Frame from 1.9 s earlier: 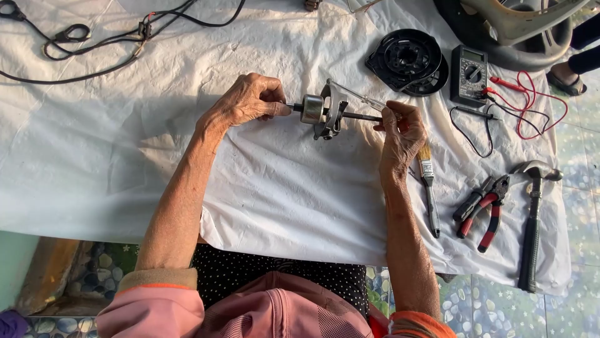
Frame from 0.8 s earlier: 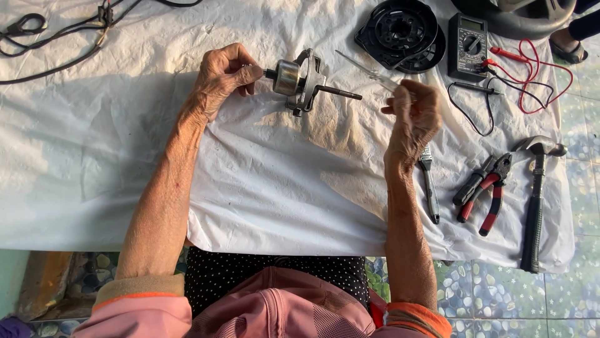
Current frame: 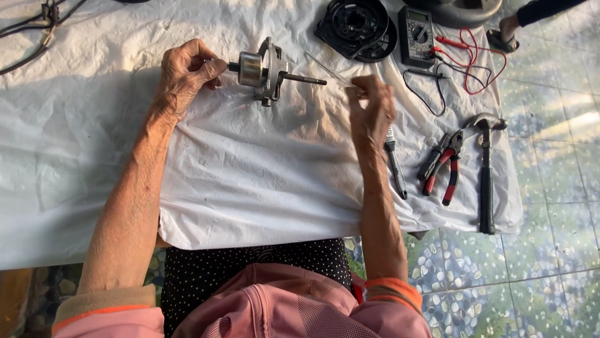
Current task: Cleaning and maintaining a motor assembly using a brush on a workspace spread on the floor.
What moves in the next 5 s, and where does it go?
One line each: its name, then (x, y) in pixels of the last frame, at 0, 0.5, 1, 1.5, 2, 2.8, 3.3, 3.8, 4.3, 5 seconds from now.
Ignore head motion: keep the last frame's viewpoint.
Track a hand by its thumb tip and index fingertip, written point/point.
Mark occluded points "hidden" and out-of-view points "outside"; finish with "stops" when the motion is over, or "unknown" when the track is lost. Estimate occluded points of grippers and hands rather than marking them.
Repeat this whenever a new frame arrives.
clear tester screwdriver: (337, 77) (402, 136) (407, 127) stops
paintbrush with dark handle: (394, 158) (394, 158) (394, 158) (393, 140) (343, 148) (343, 148) (343, 148) (343, 148) (374, 128) (349, 52)
small metal screws: (377, 140) (377, 140) (377, 140) (377, 140) (377, 140) (375, 143) (397, 141) (418, 139) stops
right hand: (349, 88)/(353, 83) (410, 156)/(418, 153) (389, 166)/(403, 166) (404, 168)/(405, 159) (373, 144)/(377, 134) (376, 144)/(378, 145) (418, 141)/(420, 135) (356, 165)/(361, 158) (407, 127)/(410, 120) (376, 36)/(360, 44)

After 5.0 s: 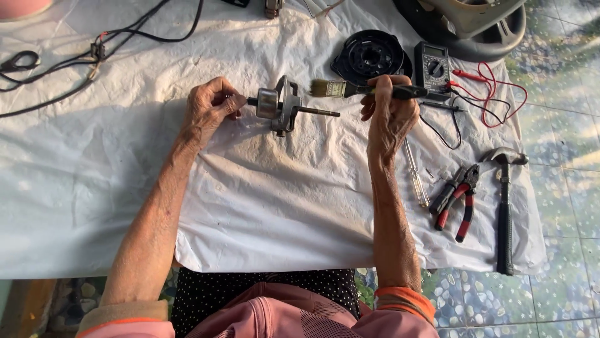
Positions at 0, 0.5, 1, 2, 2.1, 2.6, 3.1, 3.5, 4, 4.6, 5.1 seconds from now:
paintbrush with dark handle: (361, 90) (347, 93) (355, 100) (355, 99) (353, 99) (348, 103) (348, 99) (345, 103) (355, 89) (347, 87) (342, 107)
left hand: (250, 99)/(242, 102) (251, 98)/(243, 103) (252, 96)/(243, 102) (244, 90)/(236, 102) stops
right hand: (386, 79)/(370, 85) (363, 87)/(353, 90) (378, 84)/(363, 94) (376, 93)/(361, 98) (376, 92)/(359, 97) (369, 92)/(356, 101) (367, 93)/(355, 100) (365, 92)/(352, 103) (387, 90)/(370, 89) (371, 87)/(367, 87) (343, 119)/(355, 105)

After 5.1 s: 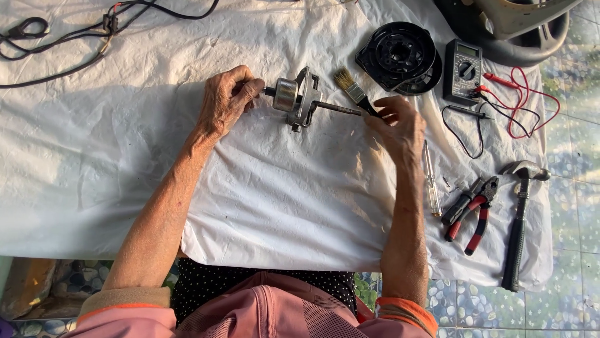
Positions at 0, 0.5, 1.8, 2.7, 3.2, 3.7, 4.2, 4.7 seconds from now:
left hand: (264, 76)/(255, 93) (265, 77)/(257, 92) (272, 96)/(263, 82) (263, 96)/(257, 85) (265, 98)/(261, 84) (270, 100)/(266, 88) stops
right hand: (363, 117)/(377, 102) (343, 113)/(343, 99) (339, 118)/(341, 116) stops

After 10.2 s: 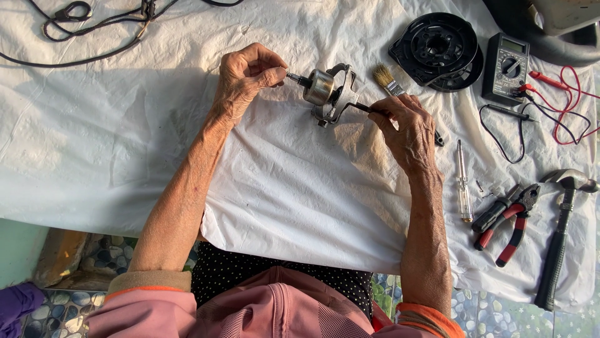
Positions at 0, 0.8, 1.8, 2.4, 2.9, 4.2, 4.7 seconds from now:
metal motor rotor assembly with shaft: (329, 92) (326, 87) (315, 82) (312, 83) (312, 83) (309, 79) (306, 78)
left hand: (287, 71)/(283, 69) (277, 66)/(276, 68) (291, 86)/(292, 85) (321, 142)/(320, 139) (320, 133)/(322, 131) (281, 53)/(281, 62) (269, 54)/(272, 58)
right hand: (370, 114)/(371, 110) (371, 109)/(372, 106) (387, 94)/(395, 106) (319, 143)/(313, 134) (325, 131)/(324, 127) (492, 166)/(490, 164) (490, 118)/(485, 117)

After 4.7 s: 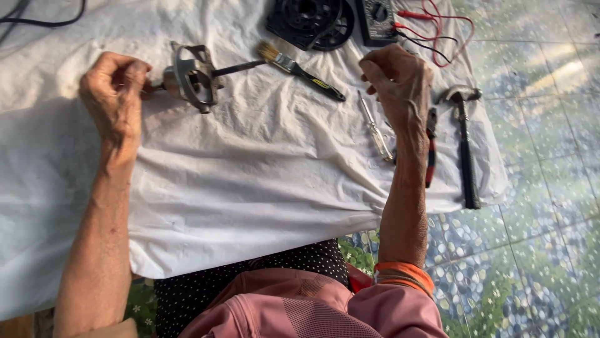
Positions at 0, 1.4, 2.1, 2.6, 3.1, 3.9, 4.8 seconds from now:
metal motor rotor assembly with shaft: (190, 78) (209, 78) (215, 82) (167, 85) (161, 95) (228, 79) (235, 88)
left hand: (139, 65)/(145, 68) (153, 88)/(164, 85) (172, 79)/(169, 79) (110, 48)/(114, 54) (122, 53)/(137, 59) (228, 117)/(215, 121) (193, 95)/(194, 98)
right hand: (366, 64)/(362, 64) (274, 69)/(268, 66) (278, 90)/(273, 81) (230, 125)/(228, 116) (199, 164)/(196, 157) (201, 136)/(205, 136) (284, 67)/(279, 73)

